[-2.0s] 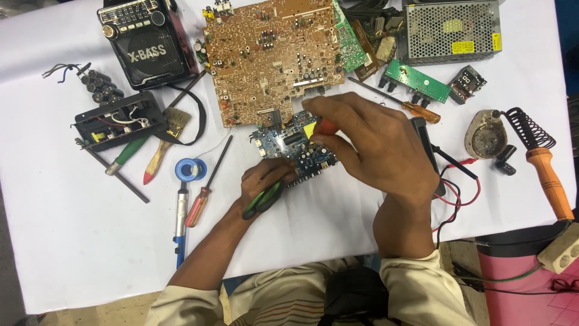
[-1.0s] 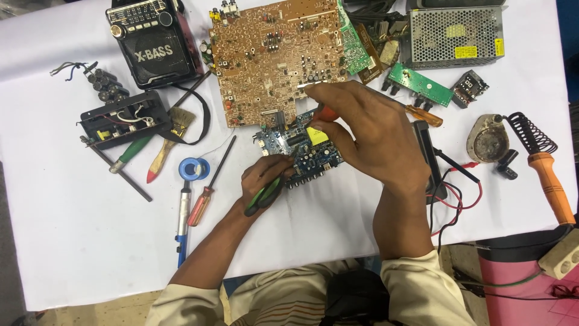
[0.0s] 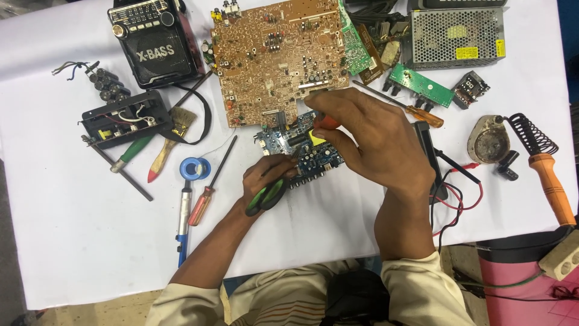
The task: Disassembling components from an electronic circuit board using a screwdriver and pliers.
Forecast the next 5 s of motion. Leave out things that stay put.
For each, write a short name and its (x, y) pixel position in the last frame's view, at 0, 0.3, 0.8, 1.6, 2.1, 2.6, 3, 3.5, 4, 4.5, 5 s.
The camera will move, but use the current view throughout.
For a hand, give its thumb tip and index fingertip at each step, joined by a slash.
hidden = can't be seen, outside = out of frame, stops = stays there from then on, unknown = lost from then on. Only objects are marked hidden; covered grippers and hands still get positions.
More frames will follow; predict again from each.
large red and black screwdriver: (327, 122) (327, 122) (328, 121) (320, 115) (324, 115) (311, 114) (306, 108) (343, 136) (355, 160) (382, 171) (380, 164)
green and black scissors: (269, 195) (269, 194) (264, 200) (259, 185) (262, 182) (265, 190) (258, 186) (242, 189) (258, 194) (265, 195) (272, 197)
left hand: (293, 166)/(294, 162) (294, 168)/(295, 164) (291, 172)/(290, 165) (279, 158)/(280, 154) (282, 157)/(282, 152) (287, 160)/(286, 154) (277, 157)/(279, 154) (267, 161)/(265, 153) (282, 166)/(281, 162) (291, 166)/(291, 160) (296, 170)/(295, 162)
right hand: (317, 125)/(312, 103) (318, 126)/(312, 101) (315, 125)/(314, 101) (311, 122)/(312, 90) (315, 119)/(317, 90) (303, 120)/(294, 82) (297, 114)/(298, 71) (334, 139)/(390, 98) (346, 164)/(407, 141) (377, 180)/(451, 167) (372, 169)/(438, 150)

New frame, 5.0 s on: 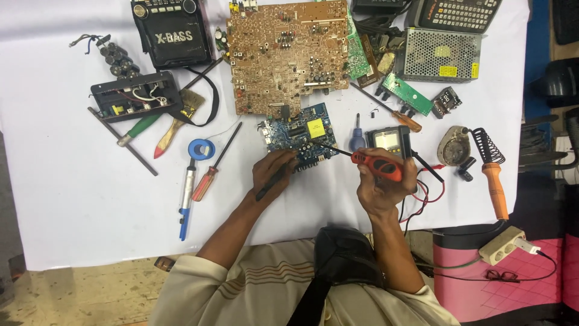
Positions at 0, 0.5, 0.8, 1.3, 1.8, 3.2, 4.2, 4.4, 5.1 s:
large red and black screwdriver: (367, 161) (376, 158) (392, 158) (389, 160) (387, 165) (370, 175) stops
green and black scissors: (272, 180) (271, 179) (272, 178) (272, 178) (271, 179) (290, 195) stops
left hand: (295, 159)/(295, 152) (294, 158)/(294, 153) (296, 157)/(295, 152) (295, 157)/(295, 152) (294, 158)/(295, 153) (307, 175)/(309, 165) stops
right hand: (360, 164)/(412, 156) (371, 161)/(423, 153) (389, 161)/(444, 154) (385, 162)/(439, 156) (382, 169)/(431, 163) (365, 181)/(408, 178) (363, 183)/(405, 181) stops

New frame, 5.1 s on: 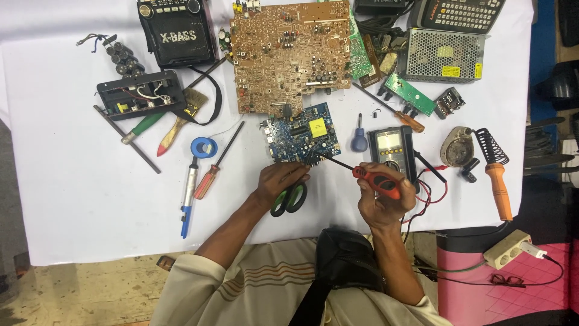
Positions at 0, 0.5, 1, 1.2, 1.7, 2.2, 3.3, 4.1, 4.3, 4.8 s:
large red and black screwdriver: (368, 176) (367, 173) (365, 171) (366, 171) (363, 170) (365, 172) (362, 174) (363, 172) (364, 171) (362, 165)
green and black scissors: (289, 197) (291, 195) (295, 196) (295, 197) (295, 196) (294, 196) (294, 198) (294, 197) (291, 198) (274, 198)
right hand: (363, 182)/(404, 180) (362, 178)/(402, 179) (360, 177)/(397, 177) (360, 176)/(397, 179) (359, 176)/(395, 178) (359, 177)/(396, 177) (358, 178)/(390, 181) (358, 176)/(390, 178) (359, 175)/(393, 177) (352, 172)/(389, 159)

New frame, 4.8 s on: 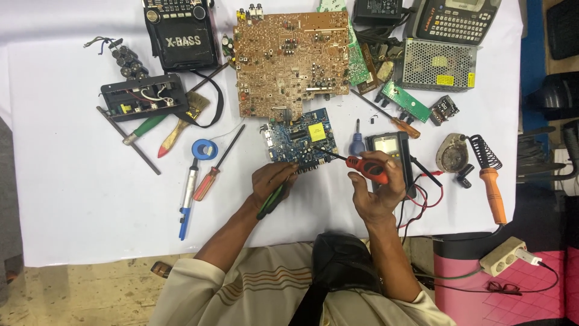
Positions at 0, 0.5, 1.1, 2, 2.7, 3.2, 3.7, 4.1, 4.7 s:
large red and black screwdriver: (360, 166) (353, 163) (356, 159) (357, 161) (358, 156) (357, 155) (360, 157) (360, 155) (362, 150)
green and black scissors: (273, 199) (277, 182) (271, 179) (274, 179) (273, 182) (277, 182) stops
left hand: (297, 173)/(298, 167) (296, 161)/(296, 154) (295, 159)/(296, 155) (297, 160)/(298, 155) (298, 160)/(298, 152) (299, 161)/(299, 155) (300, 162)/(298, 154) (298, 166)/(297, 152) (297, 160)/(298, 151)
right hand: (350, 172)/(387, 160) (344, 166)/(379, 156) (349, 162)/(384, 152) (349, 164)/(384, 156) (353, 160)/(387, 148) (351, 160)/(386, 147) (353, 160)/(390, 147) (353, 158)/(388, 146) (358, 153)/(395, 139)

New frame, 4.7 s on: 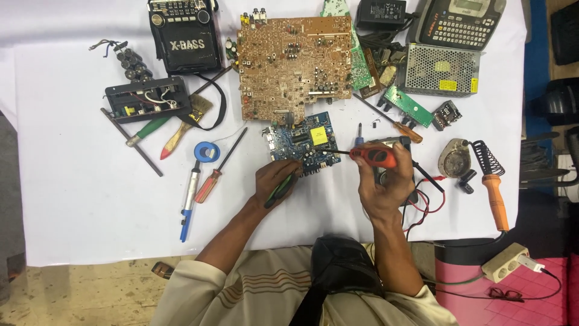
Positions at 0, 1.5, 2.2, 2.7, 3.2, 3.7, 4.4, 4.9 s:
large red and black screwdriver: (365, 155) (360, 152) (359, 164) (336, 169) (339, 165) (347, 169) (346, 173) (357, 175)
right hand: (362, 158)/(399, 144) (351, 155)/(385, 138) (353, 169)/(388, 162) (327, 173)/(353, 168) (330, 170)/(351, 170) (340, 172)/(366, 174) (339, 176)/(364, 178) (351, 178)/(379, 177)

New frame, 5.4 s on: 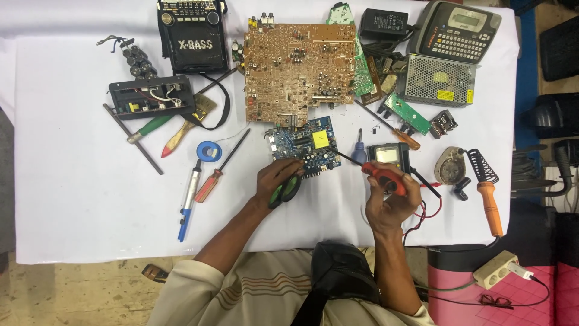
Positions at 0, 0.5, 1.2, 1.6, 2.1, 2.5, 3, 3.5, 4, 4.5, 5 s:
large red and black screwdriver: (376, 174) (369, 176) (344, 169) (343, 162) (338, 153) (349, 151) (347, 154) (345, 154) (348, 153) (355, 159) (346, 170)
green and black scissors: (285, 189) (282, 190) (267, 180) (266, 180) (268, 180) (267, 175) (268, 174) (268, 173) (267, 176) (264, 180) (268, 181)
left hand: (302, 176)/(304, 160) (303, 184)/(300, 162) (286, 159)/(286, 159) (284, 157)/(284, 158) (285, 158)/(286, 152) (284, 155)/(286, 149) (289, 155)/(288, 147) (287, 156)/(288, 148) (287, 156)/(287, 148) (284, 158)/(285, 152) (288, 160)/(288, 160)
right hand: (369, 177)/(402, 175) (362, 182)/(392, 180) (337, 173)/(368, 166) (337, 166)/(368, 161) (330, 157)/(359, 147) (342, 155)/(375, 145) (339, 158)/(369, 150) (337, 156)/(365, 150) (341, 156)/(373, 147) (348, 161)/(381, 154) (340, 173)/(369, 166)

